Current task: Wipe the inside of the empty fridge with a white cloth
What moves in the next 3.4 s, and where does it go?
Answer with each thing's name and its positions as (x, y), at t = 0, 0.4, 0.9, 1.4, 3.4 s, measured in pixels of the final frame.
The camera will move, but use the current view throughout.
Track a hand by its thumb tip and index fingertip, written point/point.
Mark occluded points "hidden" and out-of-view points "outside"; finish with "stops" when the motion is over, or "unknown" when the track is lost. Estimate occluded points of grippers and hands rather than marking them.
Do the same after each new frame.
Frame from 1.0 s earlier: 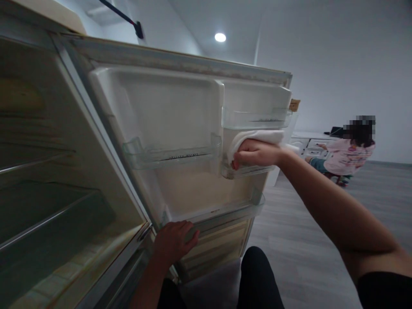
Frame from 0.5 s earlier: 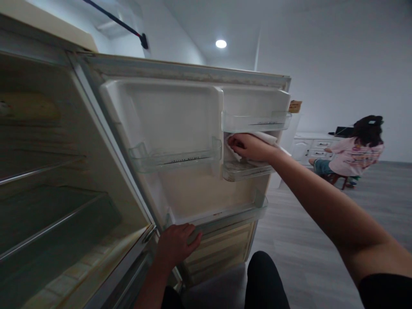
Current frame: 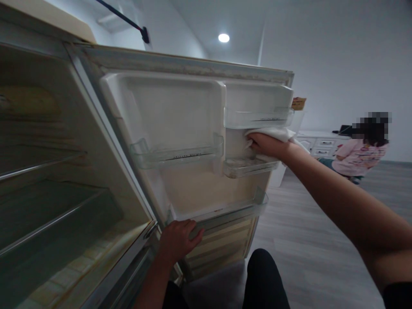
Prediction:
white cloth: (255, 139) (253, 139) (246, 145) (257, 151) (235, 196)

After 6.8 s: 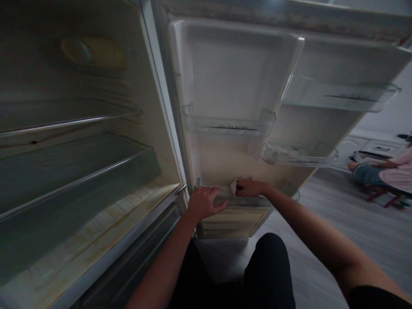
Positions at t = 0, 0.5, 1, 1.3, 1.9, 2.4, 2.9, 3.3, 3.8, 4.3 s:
white cloth: (237, 186) (200, 203) (206, 200) (203, 203) (236, 197) (315, 197) (296, 188) (286, 194) (231, 205) (228, 207)
upper fridge door with clear shelves: (261, 116) (261, 116) (261, 116) (261, 116) (258, 114) (257, 113) (253, 112) stops
left hand: (224, 201)/(220, 194) (183, 196)/(185, 193) (186, 202)/(191, 194) (194, 198)/(198, 191) (219, 201)/(217, 195) (217, 200)/(215, 198) (217, 197)/(215, 198) (219, 195)/(217, 195) (220, 194)/(219, 195) (215, 196)/(217, 196)
right hand: (238, 195)/(232, 194) (197, 213)/(195, 207) (207, 214)/(204, 213) (207, 202)/(204, 193) (242, 196)/(238, 196) (305, 194)/(309, 179) (288, 186)/(292, 180) (279, 191)/(279, 188) (228, 203)/(224, 200) (232, 206)/(230, 203)

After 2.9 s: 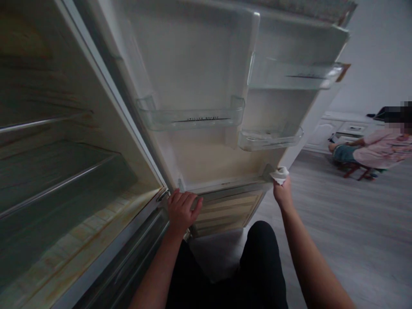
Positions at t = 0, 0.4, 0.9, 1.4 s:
white cloth: (280, 176) (271, 183) (218, 203) (215, 206)
right hand: (272, 176)/(276, 169) (265, 181)/(265, 178) (214, 202)/(210, 198) (219, 203)/(217, 201)

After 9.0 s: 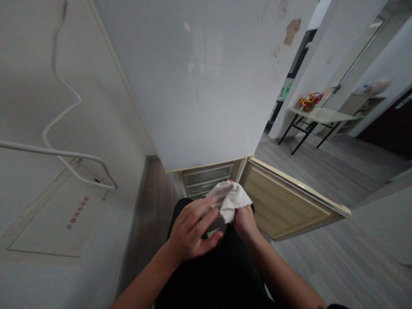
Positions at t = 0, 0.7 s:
white cloth: (229, 199) (205, 225)
left hand: (217, 232)/(215, 209) (194, 209)/(198, 204)
right hand: (230, 195)/(227, 184) (223, 207)/(224, 201)

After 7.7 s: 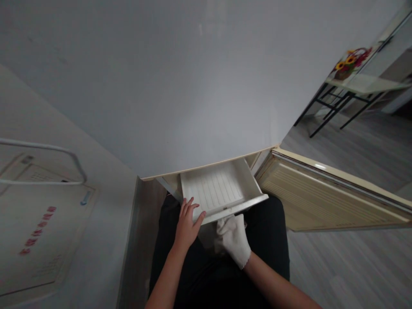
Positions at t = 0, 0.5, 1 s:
white cloth: hidden (255, 192) (208, 183)
left hand: (203, 213)/(200, 207) (199, 206)/(192, 198) (201, 208)/(196, 200)

